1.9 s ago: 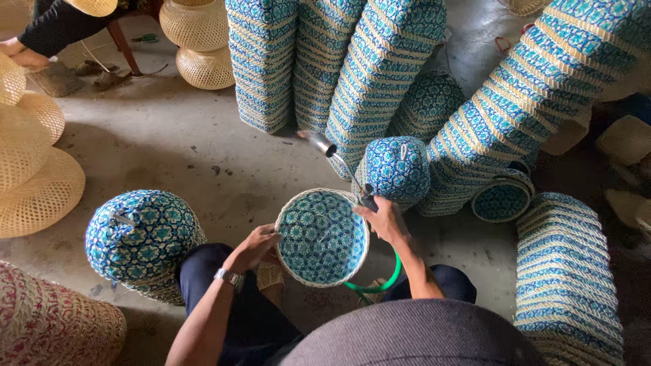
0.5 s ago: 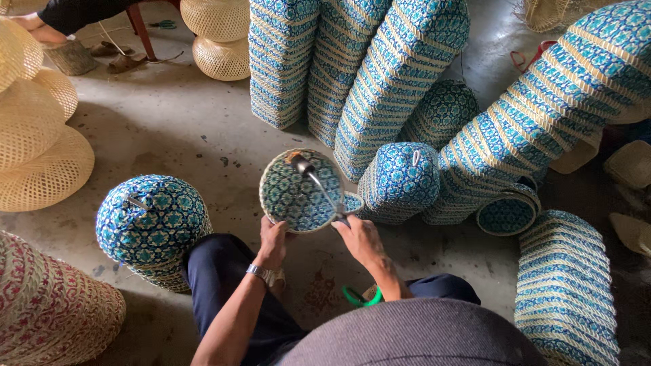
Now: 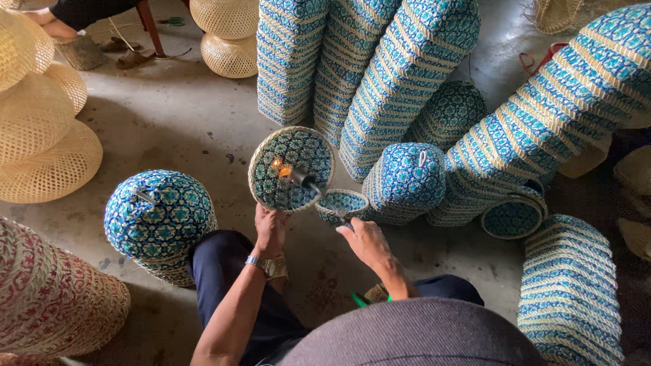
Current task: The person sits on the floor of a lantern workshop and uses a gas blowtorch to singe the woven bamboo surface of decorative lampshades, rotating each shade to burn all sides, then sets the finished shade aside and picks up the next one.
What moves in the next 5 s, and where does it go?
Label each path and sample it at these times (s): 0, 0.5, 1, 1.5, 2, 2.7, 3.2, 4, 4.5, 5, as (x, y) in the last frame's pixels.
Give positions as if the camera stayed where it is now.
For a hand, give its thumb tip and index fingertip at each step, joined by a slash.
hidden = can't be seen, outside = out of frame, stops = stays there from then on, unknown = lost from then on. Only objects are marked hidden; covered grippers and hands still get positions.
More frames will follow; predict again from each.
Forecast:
gas blowtorch with green hose: (329, 203) (331, 213) (325, 207) (347, 204) (352, 193) (343, 200) (380, 206) (334, 208) (378, 180) (377, 177)
blue patterned woven lampshade: (291, 170) (270, 162) (272, 172) (257, 167) (270, 172) (297, 175) (291, 180) (317, 197) (329, 224) (317, 209)
left hand: (281, 205)/(273, 191) (268, 196)/(254, 187) (277, 206)/(257, 194) (267, 205)/(252, 192) (263, 209)/(259, 198) (274, 201)/(278, 198) (255, 185)/(260, 188) (281, 195)/(282, 199) (288, 205)/(285, 207) (304, 240)/(307, 231)
right hand: (339, 229)/(353, 234) (353, 242)/(361, 240) (340, 236)/(354, 238) (361, 235)/(373, 238) (367, 226)/(378, 229) (360, 230)/(370, 235) (393, 238)/(397, 252) (359, 237)/(361, 238) (368, 217)/(379, 225) (378, 208)/(379, 217)

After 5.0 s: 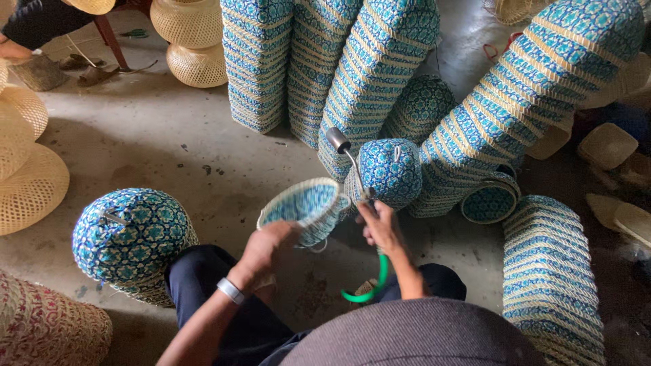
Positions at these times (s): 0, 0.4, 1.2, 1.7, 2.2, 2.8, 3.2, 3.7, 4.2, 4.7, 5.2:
gas blowtorch with green hose: (358, 175) (364, 195) (355, 214) (357, 190) (356, 191) (358, 197) (354, 194) (352, 193) (346, 189) (331, 198) (330, 205)
blue patterned woven lampshade: (302, 212) (266, 193) (255, 170) (136, 193) (152, 214) (149, 210) (151, 220) (142, 224) (117, 234) stops
blue patterned woven lampshade: (342, 206) (342, 206) (342, 206) (342, 206) (342, 206) (342, 206) (342, 206) (342, 206) (342, 206) (311, 212) (292, 226)
left hand: (291, 244)/(294, 235) (219, 197)/(231, 189) (221, 187)/(226, 178) (95, 236)/(96, 223) (104, 241)/(89, 244) (149, 184)/(121, 178) (174, 215)/(121, 197) (158, 226)/(100, 206) (278, 237)/(277, 227) (295, 228)/(296, 242) (283, 259)/(283, 260)
right hand: (362, 205)/(363, 214) (390, 226)/(390, 235) (380, 243)/(381, 249) (383, 224)/(383, 227) (382, 224)/(383, 230) (382, 232)/(387, 242) (377, 228)/(384, 241) (375, 227)/(382, 239) (359, 225)/(366, 234) (341, 241)/(344, 247) (342, 245)/(347, 252)

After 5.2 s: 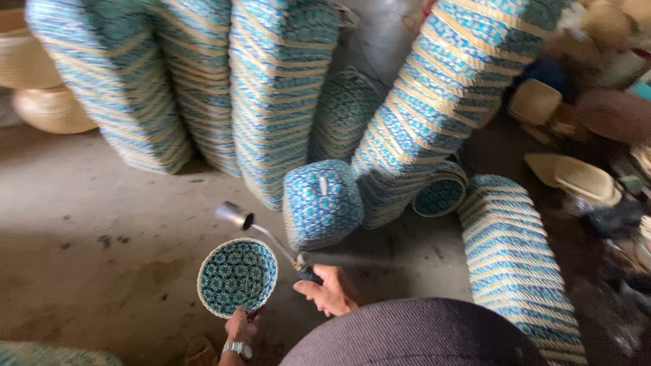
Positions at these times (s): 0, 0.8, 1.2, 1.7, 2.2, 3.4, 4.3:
gas blowtorch with green hose: (276, 242) (280, 261) (281, 246) (283, 233) (255, 254) (263, 235) (238, 252)
blue patterned woven lampshade: (237, 278) (142, 249) (151, 256) (170, 264) (147, 276) (206, 250) (201, 248)
left hand: (245, 299)/(246, 299) (166, 276)/(153, 263) (170, 279)/(158, 270) (179, 282)/(167, 269) (151, 291)/(148, 289) (208, 271)/(201, 256) (205, 269)/(193, 250)
right hand: (298, 285)/(306, 288) (310, 290)/(317, 293) (308, 281)/(319, 285) (308, 266)/(316, 270) (272, 295)/(284, 303) (282, 272)/(294, 279) (265, 277)/(279, 282)

